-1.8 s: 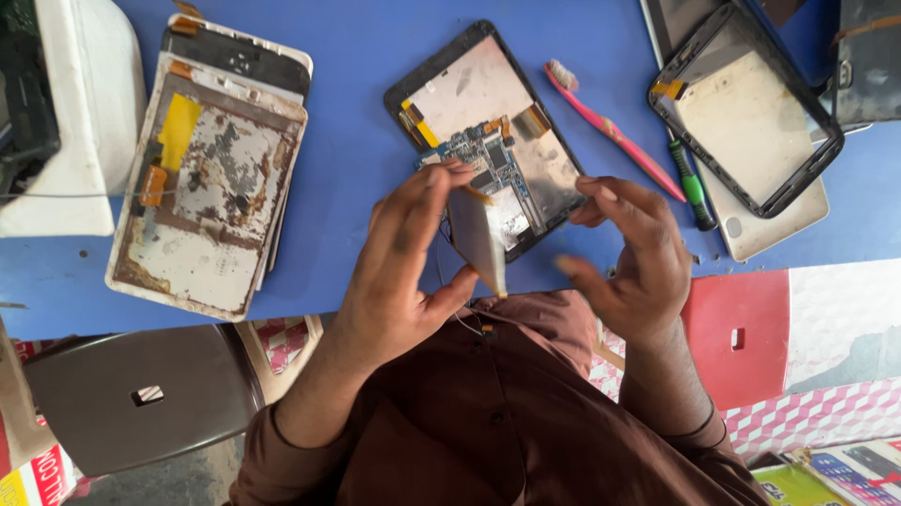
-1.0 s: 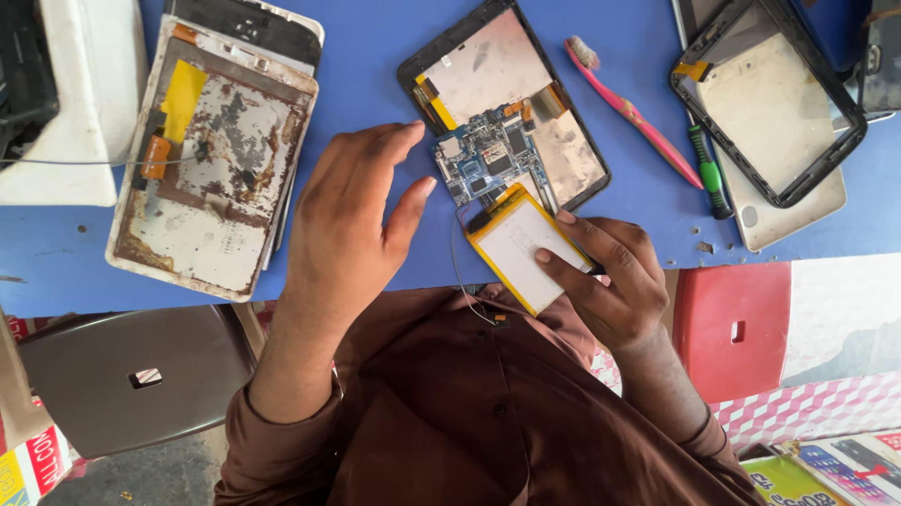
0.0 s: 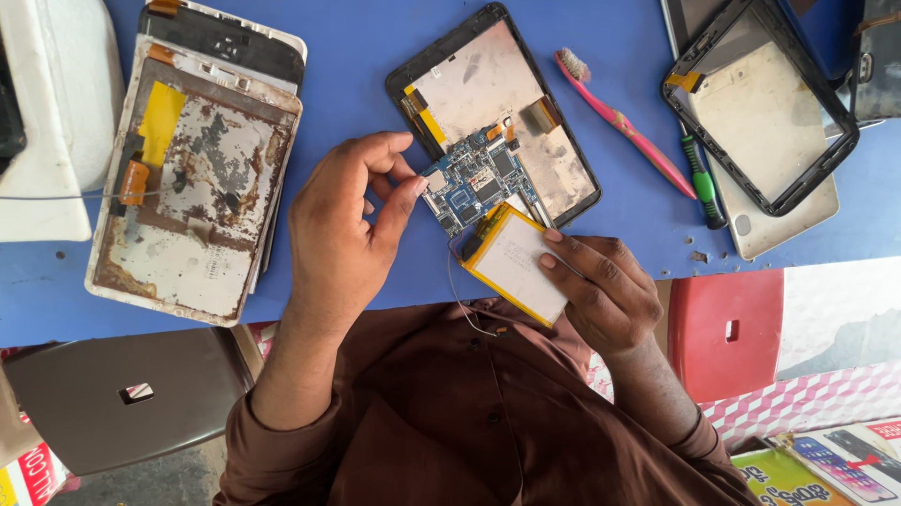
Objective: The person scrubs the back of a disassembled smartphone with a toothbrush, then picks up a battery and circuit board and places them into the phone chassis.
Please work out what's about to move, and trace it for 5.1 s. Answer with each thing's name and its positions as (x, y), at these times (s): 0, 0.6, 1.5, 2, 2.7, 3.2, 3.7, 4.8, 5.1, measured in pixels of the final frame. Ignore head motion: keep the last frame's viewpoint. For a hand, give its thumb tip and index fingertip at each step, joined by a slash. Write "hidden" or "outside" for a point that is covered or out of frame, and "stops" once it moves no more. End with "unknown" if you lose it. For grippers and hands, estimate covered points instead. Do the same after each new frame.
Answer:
blue circuit board: (476, 180) (472, 179) (457, 158) (455, 157) (462, 157) (466, 151) stops
left hand: (423, 180)/(404, 139) (415, 176)/(376, 132) (397, 164)/(365, 140) (399, 162)/(368, 134) (408, 165)/(386, 125) (417, 171)/(386, 123) (407, 168)/(387, 122) (420, 183)/(398, 124) (418, 183)/(397, 126)

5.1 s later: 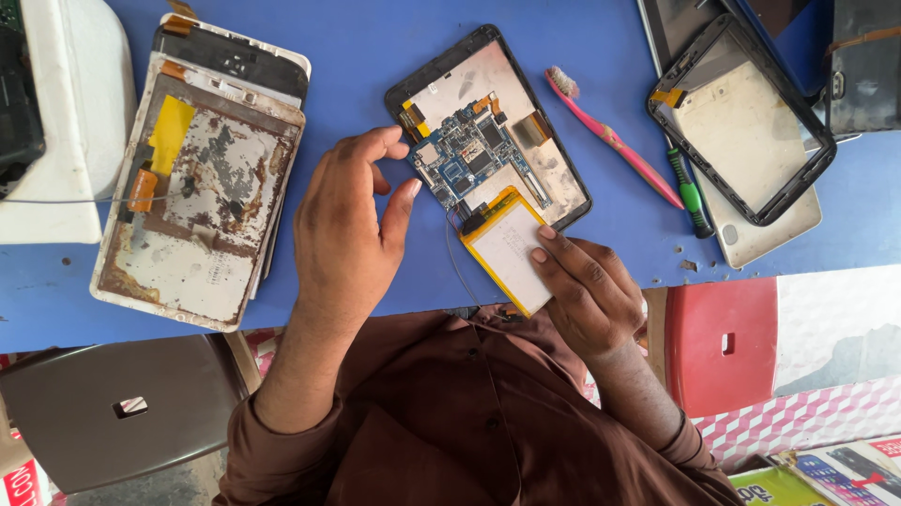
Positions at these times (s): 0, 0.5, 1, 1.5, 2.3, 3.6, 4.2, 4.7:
yellow-edged silver battery: (512, 252) (514, 251) (513, 249) (515, 255) (533, 260) (541, 263) (536, 256) (544, 254)
blue circuit board: (463, 152) (463, 152) (466, 151) (465, 162) (477, 174) (438, 204) (412, 225) (418, 230)
left hand: (415, 186)/(394, 131) (413, 183)/(406, 134) (418, 181)/(414, 144) (415, 188)/(406, 144) (447, 187)/(424, 159) (423, 237)/(402, 211) (425, 269)/(427, 202) (434, 276)/(442, 222)
right hand: (541, 250)/(543, 247) (541, 250)/(544, 249) (542, 249)/(544, 248) (547, 256)/(546, 250) (582, 269)/(562, 259) (571, 261)/(563, 257) (554, 238)/(554, 238) (555, 250)/(562, 233)

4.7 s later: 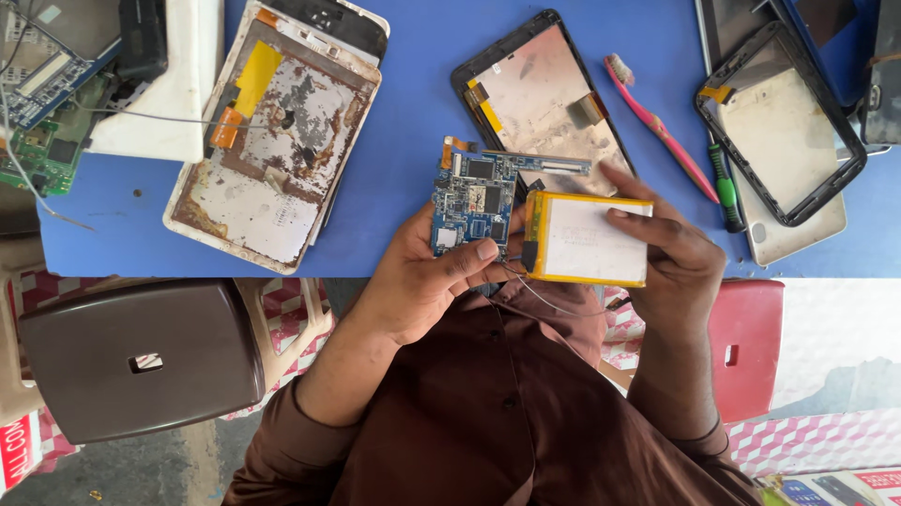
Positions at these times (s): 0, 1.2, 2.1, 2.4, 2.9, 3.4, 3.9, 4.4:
yellow-edged silver battery: (588, 240) (642, 188) (545, 168) (537, 167) (478, 154) (512, 121) (515, 118) (478, 86)
blue circuit board: (474, 201) (511, 261) (527, 287) (526, 286) (514, 275) (552, 239) (564, 231) (533, 203)
left hand: (488, 244)/(498, 196) (458, 258)/(532, 236) (513, 249)/(538, 242) (513, 243)/(540, 221) (483, 233)/(504, 206) (518, 196)/(540, 171) (531, 197)/(546, 171) (494, 166)/(509, 141)
right hand: (599, 238)/(609, 221) (680, 194)/(720, 99) (566, 144)/(526, 103) (570, 145)/(534, 93) (780, 175)/(787, 135) (578, 267)/(595, 235) (606, 249)/(611, 230) (628, 218)/(627, 207)

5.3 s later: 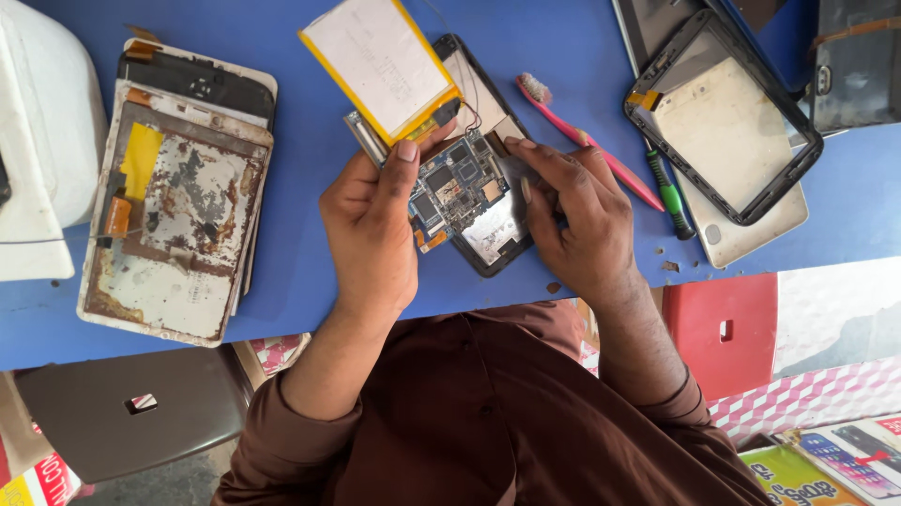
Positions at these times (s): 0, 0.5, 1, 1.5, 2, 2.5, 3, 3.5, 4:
yellow-edged silver battery: (380, 67) (380, 59) (387, 67) (598, 289) (588, 217) (544, 216) (517, 214) (499, 217) (501, 218)
blue circuit board: (455, 186) (454, 176) (455, 182) (484, 334) (439, 206) (458, 129) (455, 116) (442, 99) (441, 100)
left hand: (406, 146)/(432, 124) (411, 140)/(436, 125) (406, 149)/(435, 125) (510, 307)/(506, 303) (478, 155)/(459, 87) (453, 88)/(441, 17) (458, 63)/outside (441, 48)/outside (412, 22)/outside
right hand: (538, 182)/(527, 143) (531, 190)/(514, 152) (539, 186)/(534, 159) (733, 264)/(675, 212) (623, 224)/(648, 197) (561, 247)/(584, 200) (530, 244)/(554, 195) (518, 213)/(536, 187) (549, 166)/(553, 144)

